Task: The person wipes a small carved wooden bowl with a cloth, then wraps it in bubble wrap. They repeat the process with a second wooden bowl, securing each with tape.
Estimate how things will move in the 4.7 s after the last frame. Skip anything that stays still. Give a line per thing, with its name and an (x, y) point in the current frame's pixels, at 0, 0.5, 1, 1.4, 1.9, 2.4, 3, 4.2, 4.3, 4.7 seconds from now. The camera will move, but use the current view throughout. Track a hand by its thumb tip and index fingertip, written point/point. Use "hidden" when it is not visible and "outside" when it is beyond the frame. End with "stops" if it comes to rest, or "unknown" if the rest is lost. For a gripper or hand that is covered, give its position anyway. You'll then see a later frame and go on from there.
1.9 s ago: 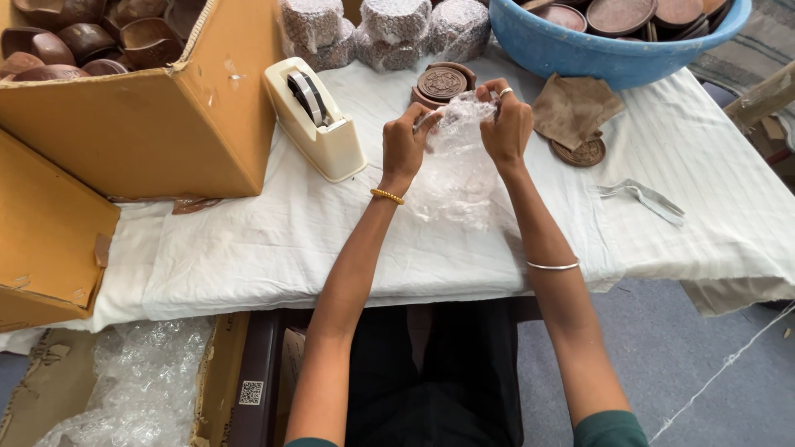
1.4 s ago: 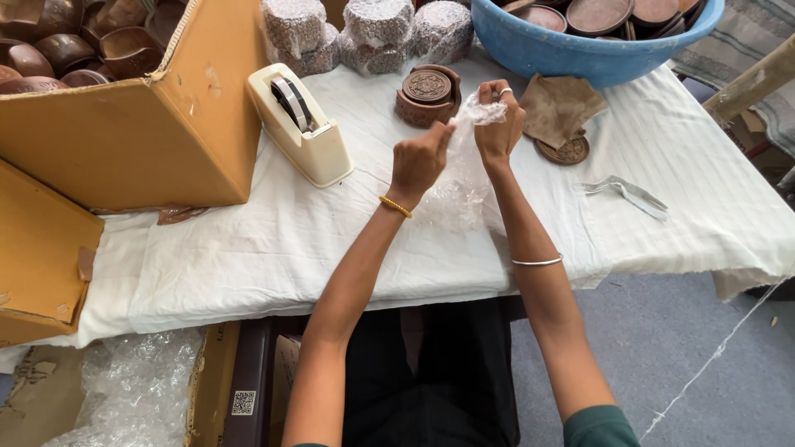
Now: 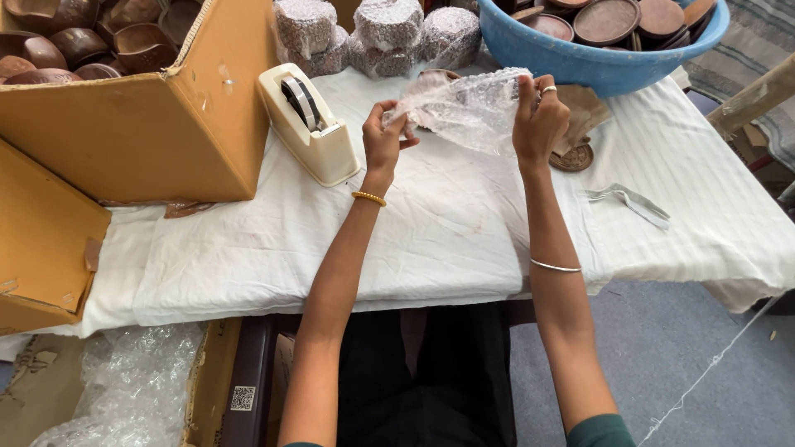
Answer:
small bubble wrap sheet: (465, 110) (398, 149) (112, 347) (112, 347) hidden hidden hidden hidden hidden hidden
large bubble wrap sheet: hidden outside outside outside outside hidden (430, 114) (460, 134) (459, 145) (453, 125)
left hand: (406, 113)/(404, 105) (358, 181)/(366, 164) (114, 375)/(115, 365) (145, 400)/(123, 386) outside (213, 197)/(212, 181) (391, 75)/(388, 69) (439, 111)/(417, 62) (466, 129)/(432, 64) (414, 84)/(409, 92)
right hand: (524, 73)/(526, 92) (443, 109)/(443, 113) (422, 132)/(432, 125) (427, 140)/(435, 132) (432, 111)/(429, 110) (249, 243)/(250, 162) (470, 71)/(478, 63) (492, 71)/(503, 72) (472, 78)/(488, 75) (470, 102)/(502, 79)

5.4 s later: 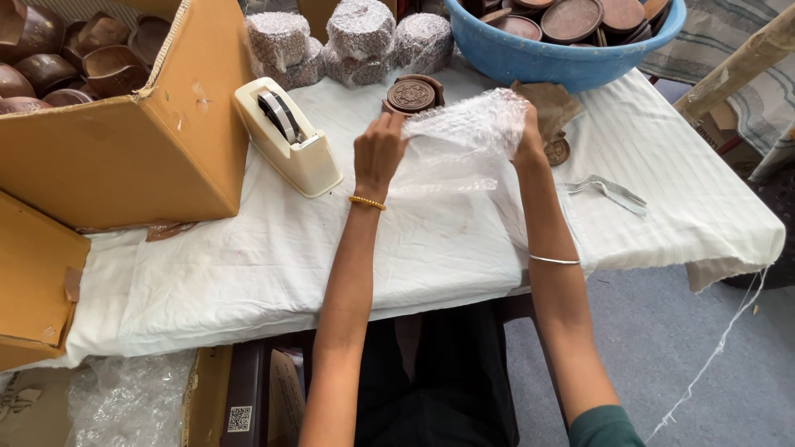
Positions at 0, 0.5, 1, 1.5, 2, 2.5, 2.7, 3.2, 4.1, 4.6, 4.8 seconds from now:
large bubble wrap sheet: (460, 143) (453, 138) (450, 140) (456, 145) (445, 156) (453, 170) (451, 173) (430, 164) (428, 167) (418, 160) (402, 160)
left hand: (418, 136)/(402, 120) (387, 128)/(400, 90) (419, 131)/(425, 112) (476, 181)/(474, 174) (469, 212)/(468, 206) (451, 247)/(462, 250) (450, 191)/(462, 197) (426, 172)/(401, 125) (425, 125)/(398, 138) (372, 106)/(378, 99) (370, 109)/(379, 101)
right hand: (509, 98)/(499, 94) (499, 113)/(501, 116) (477, 126)/(492, 124) (480, 119)/(487, 118) (467, 113)/(481, 116) (471, 123)/(477, 117) (473, 118)/(482, 114) (470, 121)/(488, 116) (471, 96)/(475, 97) (453, 113)/(454, 108) (474, 117)/(438, 129)

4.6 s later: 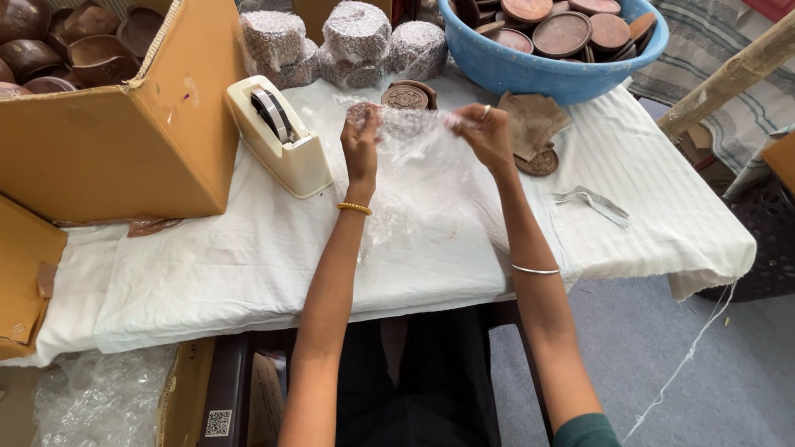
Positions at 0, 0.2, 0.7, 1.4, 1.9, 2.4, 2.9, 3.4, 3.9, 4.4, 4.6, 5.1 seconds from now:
large bubble wrap sheet: (414, 168) (397, 167) (396, 168) (476, 160) (445, 130) (428, 85) (399, 109) (401, 115) stops
left hand: (370, 112)/(376, 106) (367, 115)/(376, 107) (356, 116)/(385, 117) (416, 160)/(410, 158) (359, 104)/(355, 96) (367, 53)/(358, 69) (332, 88)/(323, 97) (361, 93)/(364, 85) (365, 80)/(365, 90) (401, 112)/(378, 86) (392, 141)/(379, 92) (392, 149)/(380, 94)
right hand: (451, 123)/(452, 118) (472, 128)/(436, 138) (421, 150)/(437, 138) (515, 89)/(529, 99) (513, 81)/(561, 72) (462, 32)/(512, 16) (424, 60)/(459, 32) (430, 70)/(428, 63) (428, 64)/(437, 87) (406, 87)/(403, 57) (409, 112)/(399, 66) (425, 149)/(422, 71)

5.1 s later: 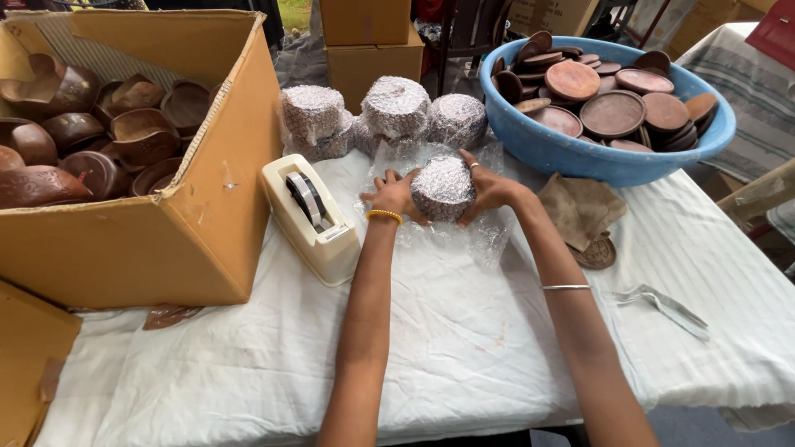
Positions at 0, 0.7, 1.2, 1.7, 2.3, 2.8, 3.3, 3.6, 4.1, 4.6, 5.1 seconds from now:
carved wooden bowl-shaped coaster set: (442, 187) (450, 208) (456, 205) (470, 223) (449, 225) (455, 232) stops
large bubble wrap sheet: (442, 195) (452, 210) (458, 207) (466, 211) (452, 217) (449, 211) (453, 213) (459, 211) (455, 208) (453, 214) (461, 211)
left hand: (427, 226)/(415, 167) (432, 245)/(410, 193) (440, 228)/(413, 208) (436, 197)/(409, 222) (424, 215)/(386, 219) (408, 180)/(386, 166) (434, 276)/(461, 215) (444, 236)/(436, 221) (429, 203)/(416, 201) (457, 232)/(435, 205) (448, 214)/(436, 207)
right hand: (463, 230)/(461, 148) (470, 243)/(479, 175) (482, 226)/(498, 186) (496, 188)/(497, 200) (497, 229)/(492, 207) (510, 195)/(507, 181) (477, 237)/(472, 211) (485, 204)/(496, 196) (482, 197)/(496, 196) (465, 198)/(491, 184) (444, 243)/(458, 188)

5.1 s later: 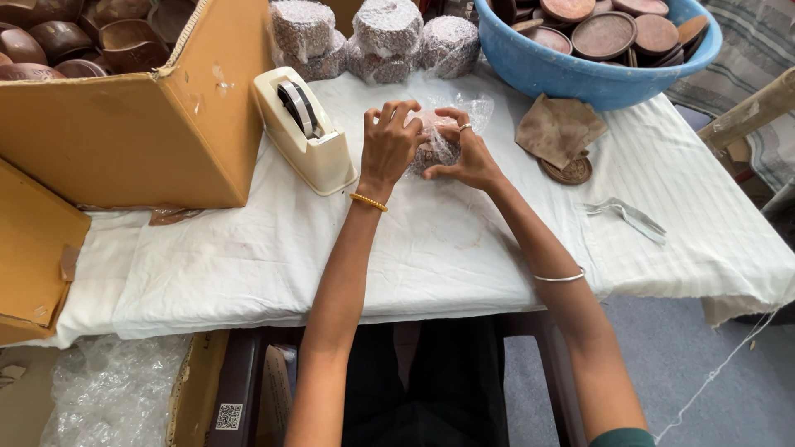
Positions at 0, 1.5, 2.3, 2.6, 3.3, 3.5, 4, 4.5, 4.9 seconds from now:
left hand: (429, 138)/(417, 131) (429, 143)/(383, 148) (444, 145)/(441, 121) (462, 154)/(443, 126) (454, 148)/(446, 130) (454, 146)/(446, 132) (452, 147)/(451, 137) (442, 145)/(430, 132) (418, 121)/(401, 122)
right hand: (424, 165)/(439, 112) (431, 145)/(449, 114) (446, 135)/(455, 108) (473, 132)/(475, 106) (489, 145)/(497, 143) (485, 139)/(486, 127) (458, 151)/(461, 114) (451, 145)/(458, 112) (445, 143)/(451, 125)

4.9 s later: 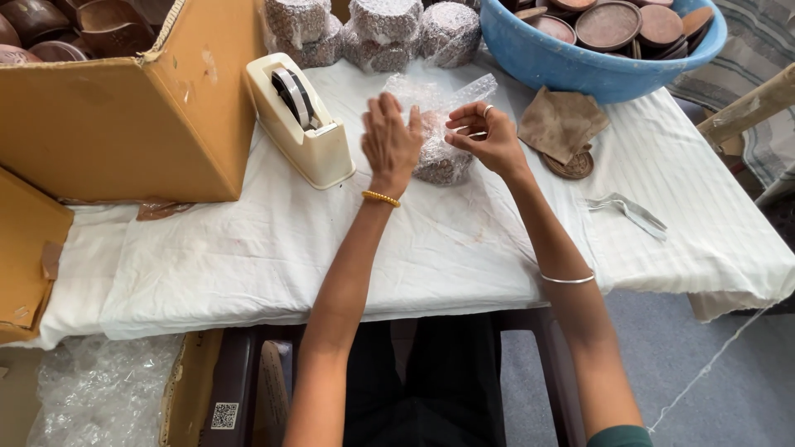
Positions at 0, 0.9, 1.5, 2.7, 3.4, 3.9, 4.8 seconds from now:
large bubble wrap sheet: (439, 134) (436, 137) (437, 148) (442, 147) (433, 152) (435, 150) (424, 151)
left hand: (420, 112)/(402, 112) (413, 113)/(404, 106) (431, 143)/(436, 116) (439, 135)/(440, 136) (438, 144)/(413, 88) (438, 138)/(432, 118) (432, 133)/(434, 118)
right hand: (449, 136)/(455, 116) (436, 149)/(442, 130) (436, 147)/(460, 128) (445, 109)/(442, 98) (442, 118)/(434, 112) (447, 121)/(470, 103) (431, 189)/(432, 119)

